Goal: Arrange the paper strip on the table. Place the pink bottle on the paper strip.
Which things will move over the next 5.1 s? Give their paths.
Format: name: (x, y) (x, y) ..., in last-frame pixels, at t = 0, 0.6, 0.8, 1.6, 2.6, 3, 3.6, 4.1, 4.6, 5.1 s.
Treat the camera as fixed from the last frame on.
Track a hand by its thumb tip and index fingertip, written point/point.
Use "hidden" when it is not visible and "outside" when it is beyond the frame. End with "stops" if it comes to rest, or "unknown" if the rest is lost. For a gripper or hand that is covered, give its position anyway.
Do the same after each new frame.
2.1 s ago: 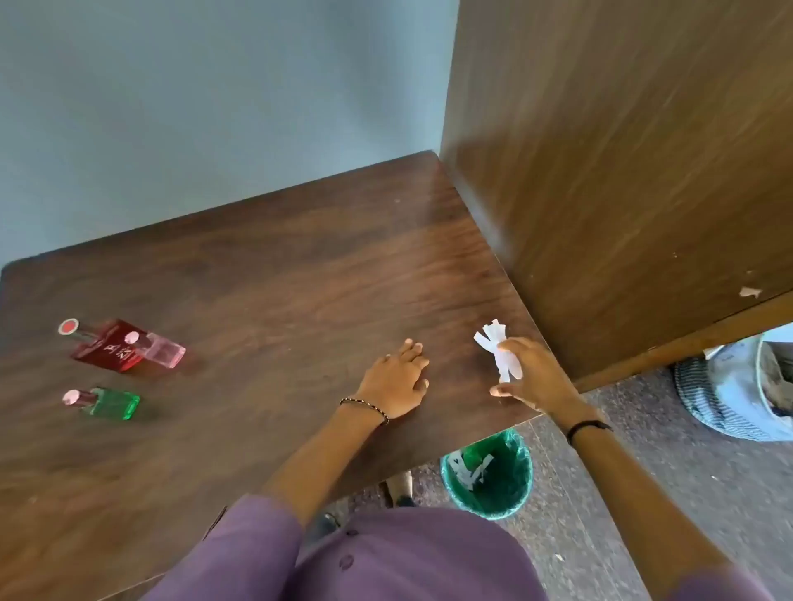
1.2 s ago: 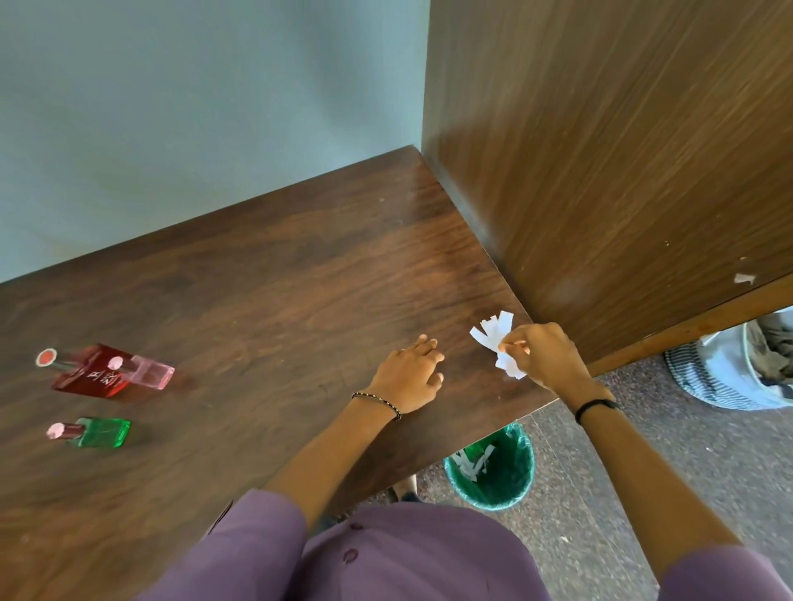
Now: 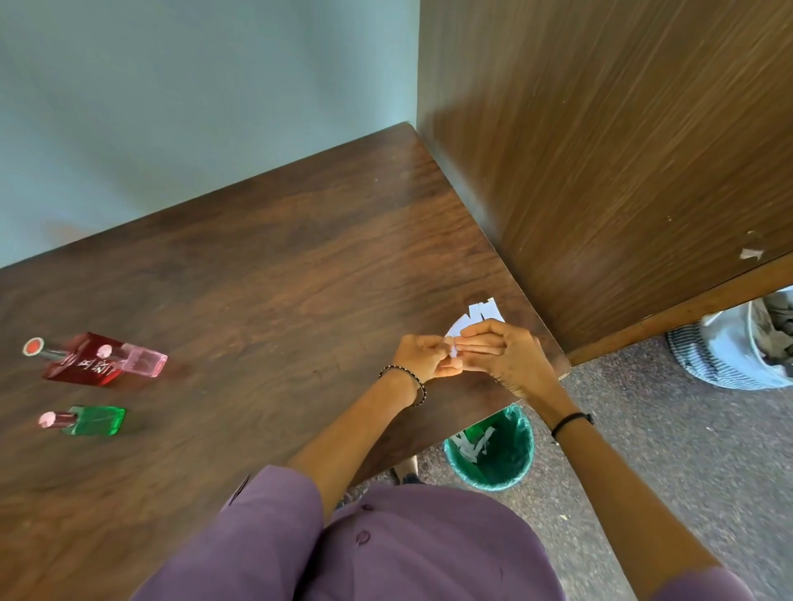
bunch of white paper strips: (477, 320) (478, 318) (477, 318) (476, 318) (483, 330) (489, 331) (495, 335) (483, 327) stops
white paper strip: hidden hidden hidden hidden hidden hidden (493, 322) (504, 312) (471, 314) (361, 322)
left hand: (450, 353)/(458, 355) (449, 346)/(452, 349) (447, 346)/(452, 349) (445, 349)/(448, 352) (453, 354)/(470, 327) (452, 350)/(471, 318) (448, 353)/(477, 321) (441, 359)/(472, 316) (440, 326)/(443, 328) (357, 334)/(365, 331)
right hand: (458, 368)/(463, 340) (457, 367)/(459, 340) (456, 368)/(458, 340) (453, 361)/(452, 339) (501, 313)/(503, 310) (505, 308)/(508, 311) (509, 304)/(515, 307) (522, 303)/(529, 301) (483, 298)/(487, 308) (368, 345)/(368, 338)

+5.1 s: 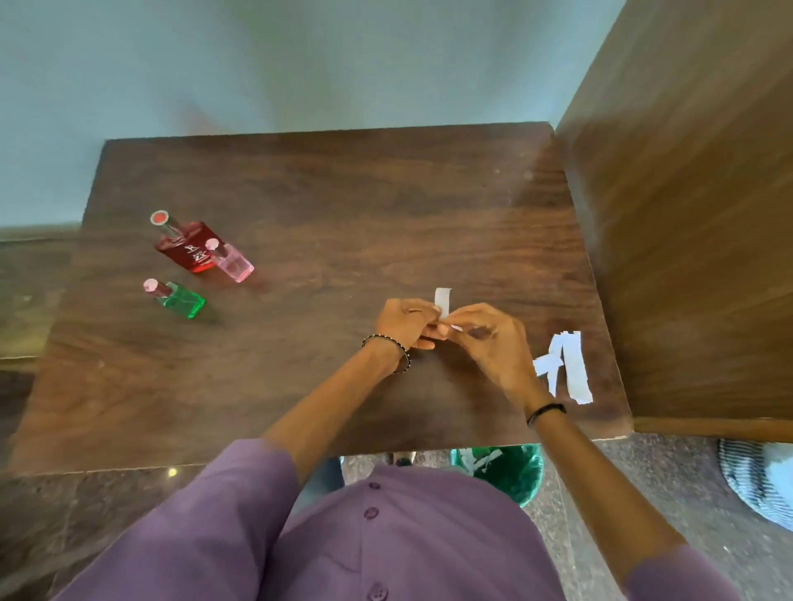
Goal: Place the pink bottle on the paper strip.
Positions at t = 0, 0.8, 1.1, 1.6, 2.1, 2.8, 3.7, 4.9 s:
pink perfume bottle: (233, 263) (233, 263) (235, 264) (276, 247) (355, 284) (410, 311) (419, 285) (421, 280)
white paper strip: (442, 305) (311, 309) (302, 311) (297, 304) (330, 278) (375, 271) (399, 278) (394, 262)
metallic pink bottle cap: (216, 247) (216, 247) (216, 248) (266, 227) (333, 246) (370, 255) (386, 259) (389, 249)
left hand: (434, 314)/(441, 314) (301, 304)/(301, 295) (288, 309)/(295, 298) (296, 308)/(300, 298) (321, 266)/(337, 267) (373, 237)/(379, 254) (394, 241)/(397, 261) (392, 236)/(396, 257)
right hand: (443, 329)/(445, 322) (270, 271)/(269, 260) (215, 288)/(224, 253) (250, 254)/(264, 244) (334, 272)/(335, 278) (390, 285)/(383, 295) (404, 282)/(396, 257) (401, 283)/(410, 274)

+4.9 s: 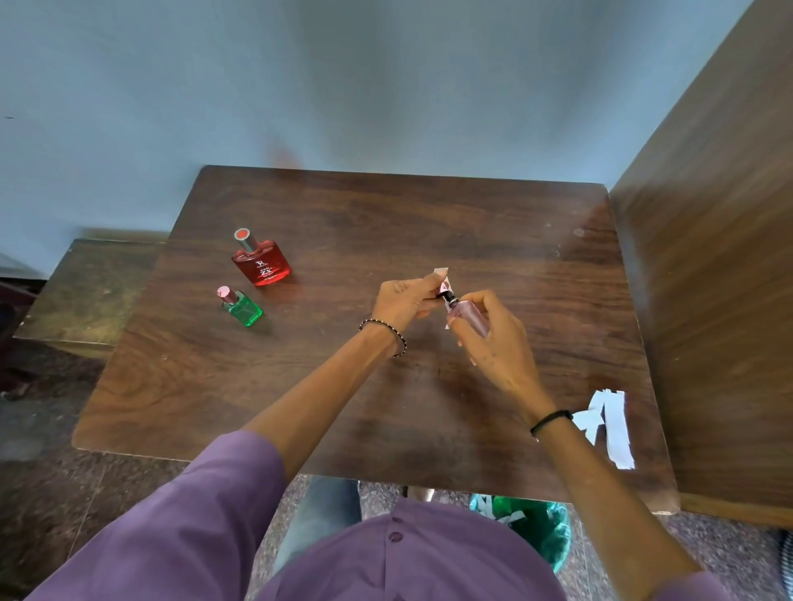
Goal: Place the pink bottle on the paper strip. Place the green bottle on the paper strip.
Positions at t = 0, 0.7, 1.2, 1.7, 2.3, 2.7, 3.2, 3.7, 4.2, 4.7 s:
pink perfume bottle: (468, 317) (455, 318) (436, 297) (401, 238) (389, 215) stops
white paper strip: (445, 297) (450, 276) (415, 283) (392, 267) (393, 250) stops
white paper strip: hidden hidden hidden hidden hidden hidden hidden hidden (565, 426) (580, 415)
metallic pink bottle cap: (442, 285) (446, 283) (420, 263) (394, 208) (389, 198) stops
left hand: (446, 274)/(447, 293) (446, 275)/(451, 289) (410, 278)/(411, 276) (388, 262)/(379, 250) (389, 244)/(371, 228) (384, 244)/(369, 229) (387, 274)/(371, 262) (447, 359)/(442, 344) (543, 424)/(558, 419) (554, 432)/(560, 417)
right hand: (449, 318)/(459, 310) (444, 301)/(462, 288) (422, 285)/(439, 273) (394, 239)/(401, 221) (385, 222)/(391, 204) (387, 225)/(392, 205) (410, 265)/(417, 247) (463, 352)/(465, 337) (575, 437)/(585, 428) (598, 446)/(595, 445)

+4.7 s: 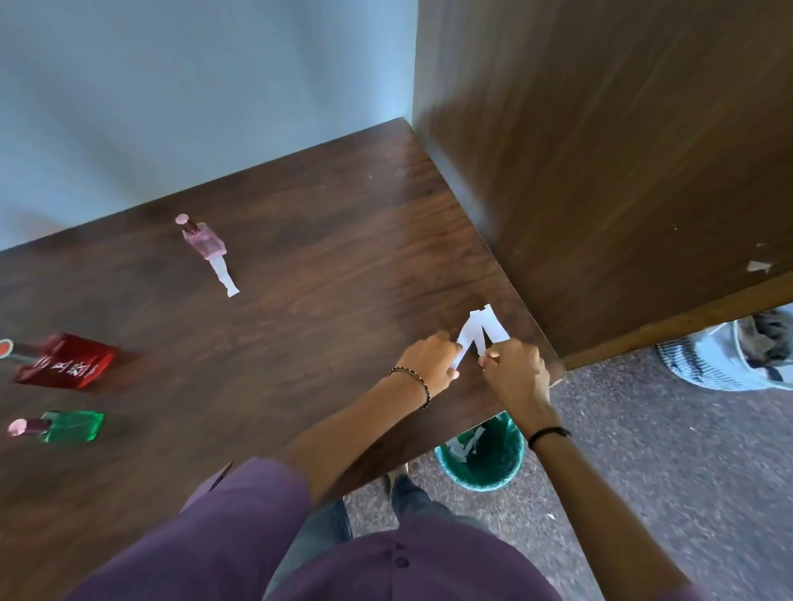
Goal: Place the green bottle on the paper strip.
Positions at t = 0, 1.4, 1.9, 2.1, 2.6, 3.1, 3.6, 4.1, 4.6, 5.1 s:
green perfume bottle: (74, 426) (74, 426) (74, 426) (74, 426) (74, 426) (95, 404) (247, 353) (298, 354) (330, 358) (339, 347)
white paper strip: (466, 340) (395, 331) (277, 341) (241, 361) (209, 409) (207, 404) (225, 369) (279, 375) (277, 344) (285, 342)
metallic pink bottle cap: (27, 426) (27, 426) (27, 426) (27, 426) (27, 426) (59, 395) (193, 329) (249, 332) (252, 327) (259, 322)
left hand: (452, 366)/(453, 349) (392, 303)/(391, 309) (263, 319)/(264, 333) (223, 343)/(222, 349) (181, 405)/(187, 403) (184, 400)/(188, 400) (199, 357)/(217, 343) (264, 319)/(281, 336) (256, 313)/(272, 325) (263, 303)/(279, 317)
right hand: (489, 358)/(489, 358) (401, 350)/(409, 339) (297, 352)/(300, 356) (252, 363)/(268, 371) (97, 424)/(89, 395) (92, 423)/(91, 400) (229, 355)/(225, 350) (273, 357)/(277, 355) (308, 356)/(285, 328) (314, 333)/(283, 316)

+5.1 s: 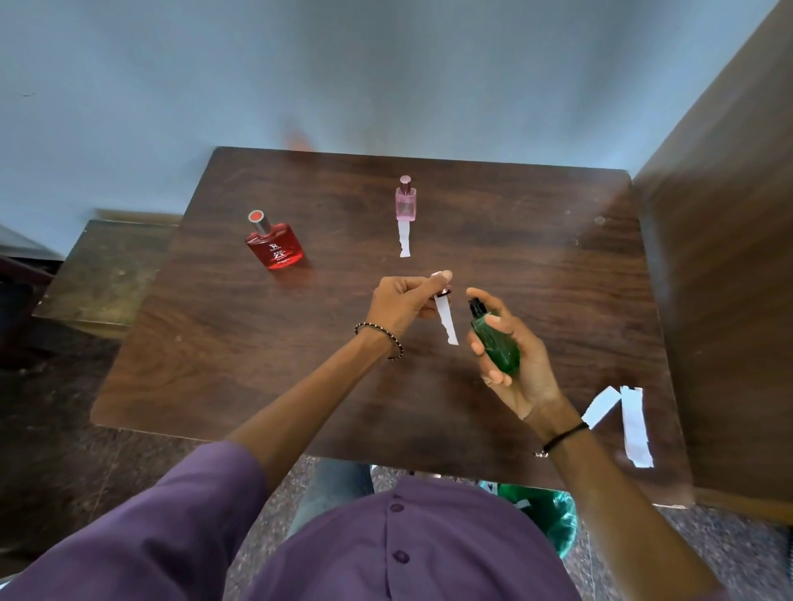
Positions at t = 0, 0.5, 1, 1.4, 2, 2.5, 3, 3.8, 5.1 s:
green perfume bottle: (496, 343) (483, 331) (478, 324) (483, 330) (494, 331) (499, 336) (510, 334) (530, 338) (497, 334)
white paper strip: (445, 315) (452, 314) (451, 317) (455, 322) (467, 323) (475, 325) (487, 321) (493, 324) (474, 316)
metallic pink bottle cap: (441, 288) (448, 286) (450, 284) (456, 290) (470, 295) (477, 295) (492, 294) (494, 292) (476, 291)
left hand: (447, 274)/(449, 292) (455, 272)/(454, 291) (457, 272)/(456, 293) (464, 279)/(461, 300) (479, 283)/(471, 305) (485, 283)/(480, 303) (497, 283)/(492, 303) (499, 280)/(496, 300) (483, 278)/(482, 297)
right hand: (484, 320)/(464, 293) (462, 315)/(457, 293) (454, 315)/(454, 296) (459, 320)/(460, 303) (472, 323)/(471, 305) (481, 331)/(480, 309) (489, 329)/(490, 302) (512, 331)/(513, 303) (474, 332)/(477, 308)

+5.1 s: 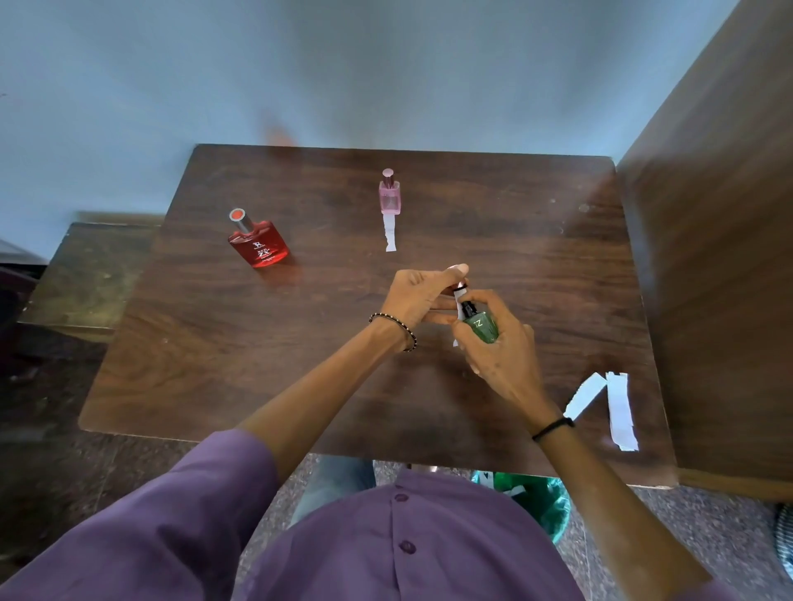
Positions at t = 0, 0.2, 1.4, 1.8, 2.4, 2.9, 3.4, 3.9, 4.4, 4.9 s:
green perfume bottle: (481, 326) (483, 322) (489, 313) (492, 317) (506, 319) (505, 321) (512, 315) (497, 312) (494, 319) (514, 323)
white paper strip: (458, 309) (462, 305) (466, 307) (471, 307) (483, 305) (479, 305) stops
metallic pink bottle cap: (458, 284) (461, 283) (464, 276) (469, 276) (482, 278) (478, 277) (474, 268) (476, 268) (476, 274) (474, 276)
left hand: (465, 270)/(465, 290) (469, 270)/(468, 290) (469, 263)/(472, 283) (477, 262)/(479, 282) (488, 264)/(488, 285) (486, 264)/(486, 285) (479, 255)/(484, 273) (481, 253)/(487, 271) (482, 261)/(483, 281) (477, 261)/(483, 282)
right hand: (459, 325)/(460, 301) (460, 316)/(462, 297) (464, 312)/(467, 286) (472, 310)/(472, 293) (485, 308)/(484, 295) (482, 311)/(482, 297) (484, 307)/(503, 273) (477, 309)/(475, 280) (474, 312)/(478, 288) (501, 313)/(509, 283)

